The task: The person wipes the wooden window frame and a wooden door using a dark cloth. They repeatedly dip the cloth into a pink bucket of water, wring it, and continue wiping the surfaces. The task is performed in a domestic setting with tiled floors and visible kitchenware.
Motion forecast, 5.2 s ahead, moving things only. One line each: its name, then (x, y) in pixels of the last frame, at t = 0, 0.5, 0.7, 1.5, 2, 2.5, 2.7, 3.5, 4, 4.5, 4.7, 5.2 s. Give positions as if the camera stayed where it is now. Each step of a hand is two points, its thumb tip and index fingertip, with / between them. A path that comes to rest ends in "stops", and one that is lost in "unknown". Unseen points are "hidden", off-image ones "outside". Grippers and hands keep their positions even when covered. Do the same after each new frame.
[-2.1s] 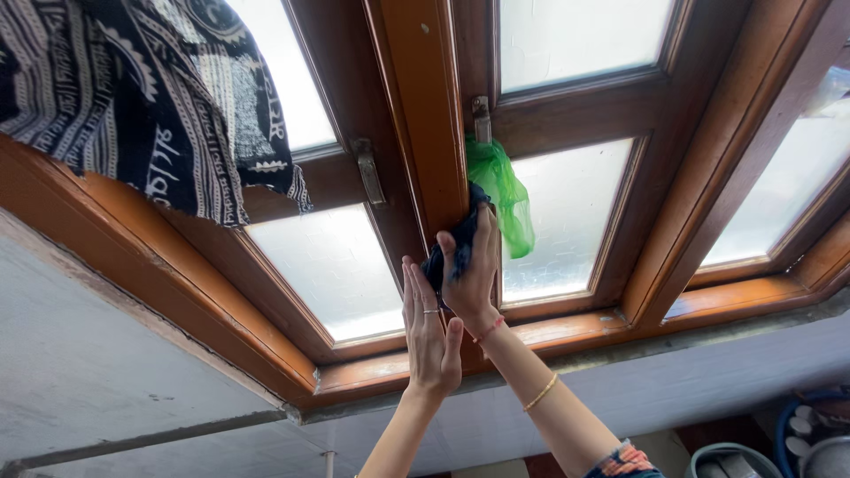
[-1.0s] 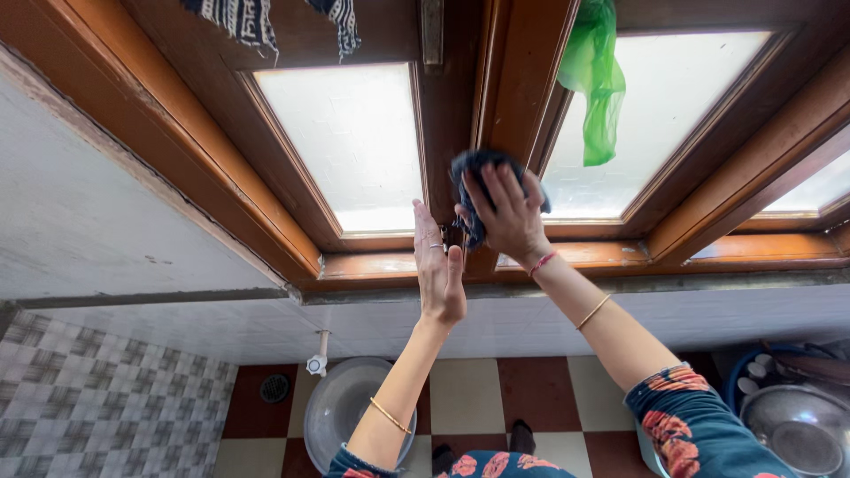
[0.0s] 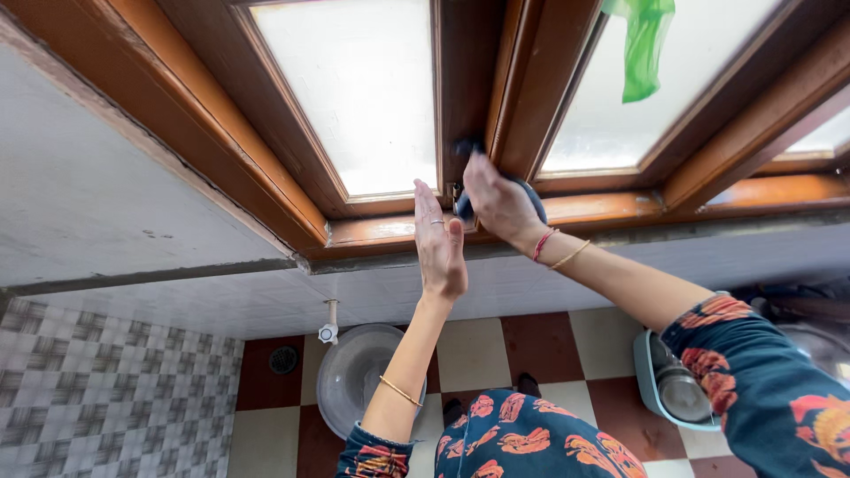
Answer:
dark blue wiping cloth: (483, 194) (483, 151) (469, 165) (478, 128) (478, 221) (471, 151) (463, 182) (487, 202) (497, 214) (491, 244) (542, 212) (532, 204)
left hand: (452, 222)/(421, 183) (456, 224)/(434, 187) (450, 224)/(430, 189) (449, 234)/(445, 176) (419, 249)/(416, 197) (416, 244)/(413, 188) (423, 244)/(420, 188) (436, 246)/(448, 189) (449, 266)/(467, 214) (472, 256)/(480, 203) (494, 249)/(507, 199) (495, 263)/(499, 209)
right hand: (476, 192)/(475, 163) (485, 167)/(481, 144) (478, 180)/(473, 159) (481, 127)/(477, 97) (461, 225)/(458, 198) (473, 161)/(470, 129) (462, 195)/(458, 163) (492, 201)/(509, 186) (495, 227)/(511, 209) (505, 256)/(506, 231) (537, 216)/(556, 190) (531, 219)/(540, 180)

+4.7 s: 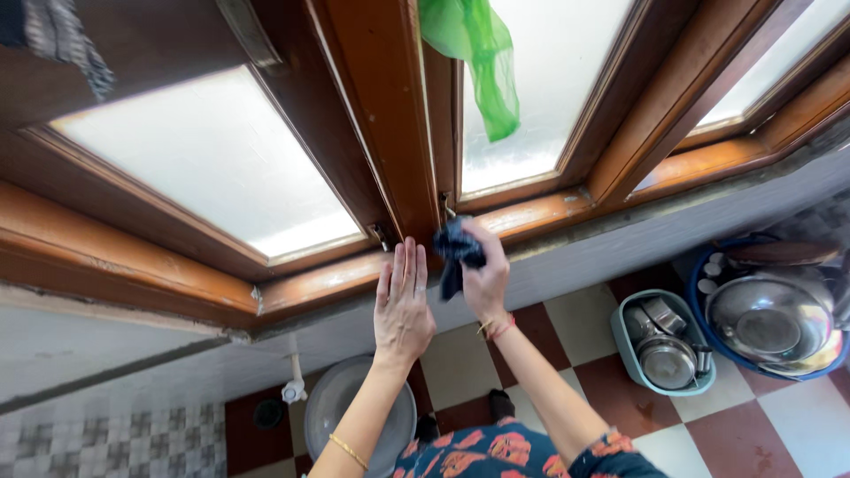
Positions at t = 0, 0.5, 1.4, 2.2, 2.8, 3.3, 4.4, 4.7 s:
dark blue wiping cloth: (457, 250) (450, 238) (395, 293) (400, 294) (351, 412) (322, 397) (327, 400) (327, 409)
white tap knob: (294, 392) (294, 392) (294, 392) (294, 392) (294, 392) (290, 373) (302, 388) (302, 388)
left hand: (417, 298)/(416, 246) (422, 311)/(411, 258) (387, 350)/(360, 301) (333, 373)/(298, 332) (301, 432)/(273, 410) (298, 375)/(288, 365) (307, 390)/(318, 391) (297, 404)/(309, 397)
right hand: (455, 253)/(465, 226) (454, 253)/(451, 214) (394, 297)/(403, 280) (411, 307)/(405, 287) (370, 395)/(350, 386) (329, 401)/(334, 390) (321, 390)/(325, 395) (308, 405)/(314, 406)

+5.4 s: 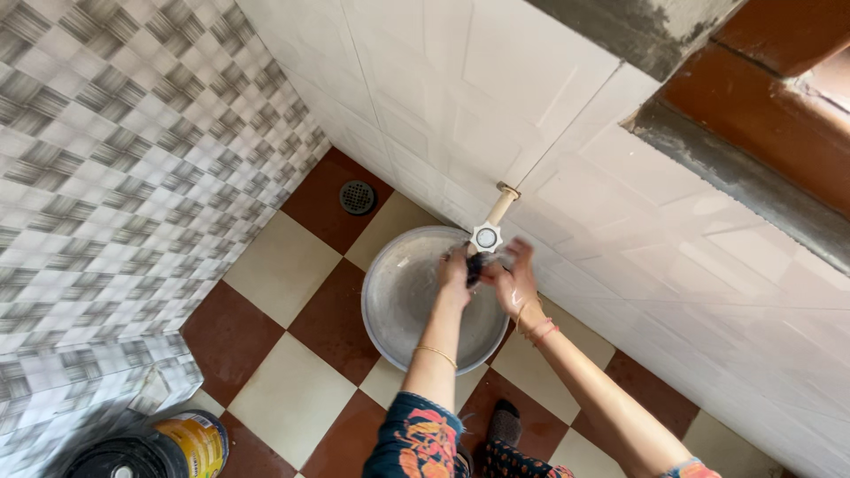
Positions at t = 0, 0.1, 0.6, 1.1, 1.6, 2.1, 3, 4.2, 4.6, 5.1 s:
dark blue wiping cloth: (474, 268) (480, 266) (423, 295) (462, 367) (317, 428) (334, 266) outside hidden hidden hidden
left hand: (464, 246)/(463, 248) (471, 247)/(475, 252) (395, 276)/(397, 273) (390, 366)/(396, 315) unknown
right hand: (490, 265)/(514, 240) (484, 264)/(515, 217) (455, 223)/(489, 207) (432, 410)/(439, 399) outside/(413, 449) (304, 325)/(348, 262) outside unknown

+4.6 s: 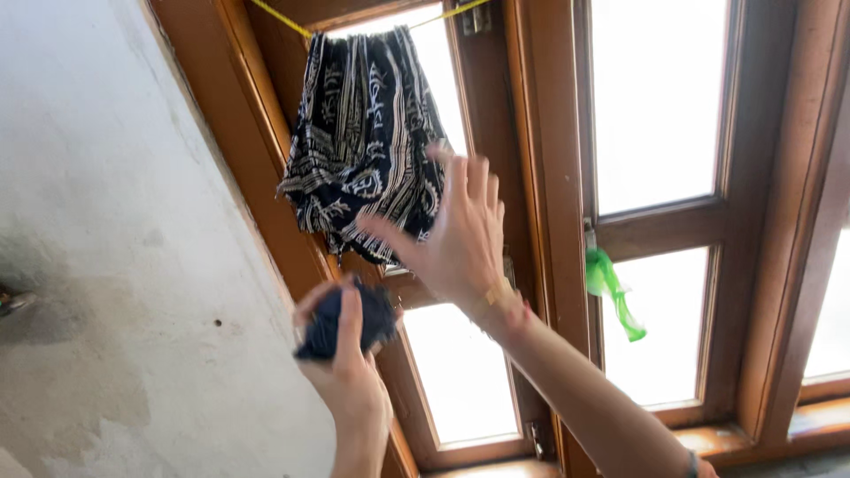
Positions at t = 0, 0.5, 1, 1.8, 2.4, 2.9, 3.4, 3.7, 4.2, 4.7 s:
dark blue wiping cloth: (345, 323) (487, 144) (563, 154) (444, 320) outside (498, 460) (474, 477) (489, 474) outside outside
black and white patterned scarf: (365, 139) (635, 99) outside hidden hidden hidden hidden hidden hidden hidden
left hand: (350, 301)/(341, 296) (496, 100)/(482, 109) (562, 121)/(546, 136) (409, 305)/(414, 324) (455, 463)/(455, 447) outside outside outside outside outside
right hand: (356, 243)/(428, 168) (682, 27)/outside outside (475, 284)/(473, 289) (481, 451)/(467, 466) (484, 474)/(492, 453) outside/(473, 464) outside/(466, 465) outside/(421, 475) outside/(453, 462)

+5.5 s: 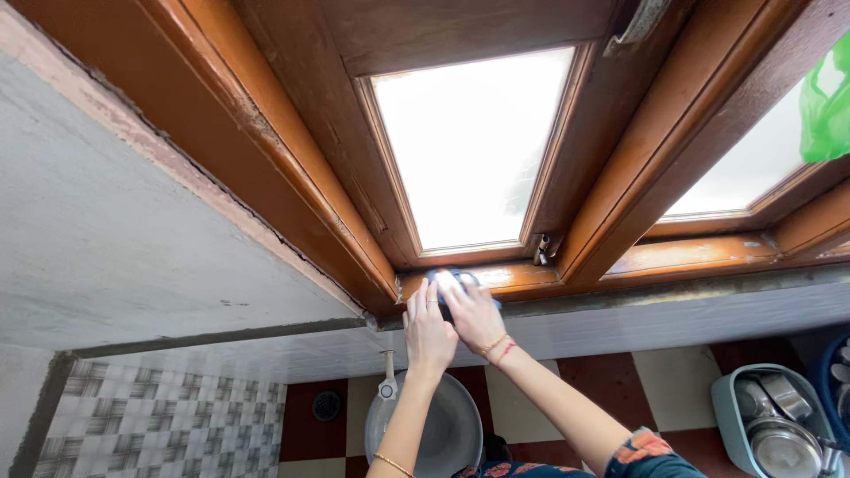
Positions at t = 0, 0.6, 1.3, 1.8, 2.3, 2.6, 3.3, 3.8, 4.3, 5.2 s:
dark blue wiping cloth: (454, 287) (549, 288) (547, 305) (348, 275) (370, 294) (361, 265) (385, 294) (420, 293) (468, 287) (392, 278)
left hand: (442, 322)/(429, 282) (501, 319)/(494, 278) (494, 331)/(487, 290) (345, 355)/(310, 317) (360, 360)/(327, 320) (358, 374)/(320, 334) (382, 374)/(335, 349) (402, 380)/(360, 352) (421, 392)/(381, 363) (404, 370)/(364, 339)
right hand: (455, 309)/(445, 279) (537, 302)/(548, 265) (538, 325)/(543, 287) (357, 290)/(367, 243) (367, 297)/(389, 256) (330, 276)/(374, 231) (366, 317)/(347, 288) (414, 324)/(381, 314) (475, 323)/(447, 318) (385, 290)/(384, 263)

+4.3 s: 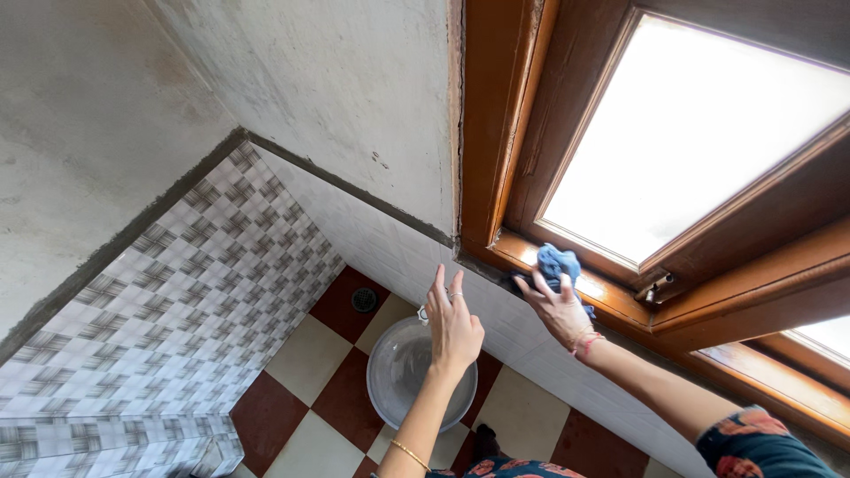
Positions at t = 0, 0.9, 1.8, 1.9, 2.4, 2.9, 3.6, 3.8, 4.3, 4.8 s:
dark blue wiping cloth: (556, 270) (506, 213) (504, 183) (506, 132) (489, 184) (518, 12) (534, 57) outside (526, 75) outside
left hand: (469, 314)/(455, 270) (472, 284)/(460, 238) (469, 241)/(452, 183) (467, 234)/(448, 172) (448, 230)/(430, 171) (461, 221)/(439, 138) (475, 196)/(456, 100) (486, 164)/(470, 48) (470, 158)/(459, 34) (455, 68)/outside
right hand: (541, 302)/(521, 282) (494, 219)/(508, 198) (484, 194)/(492, 157) (492, 138)/(489, 92) (469, 194)/(458, 155) (495, 44)/outside (509, 83)/(526, 32) outside (522, 77)/(558, 9) outside

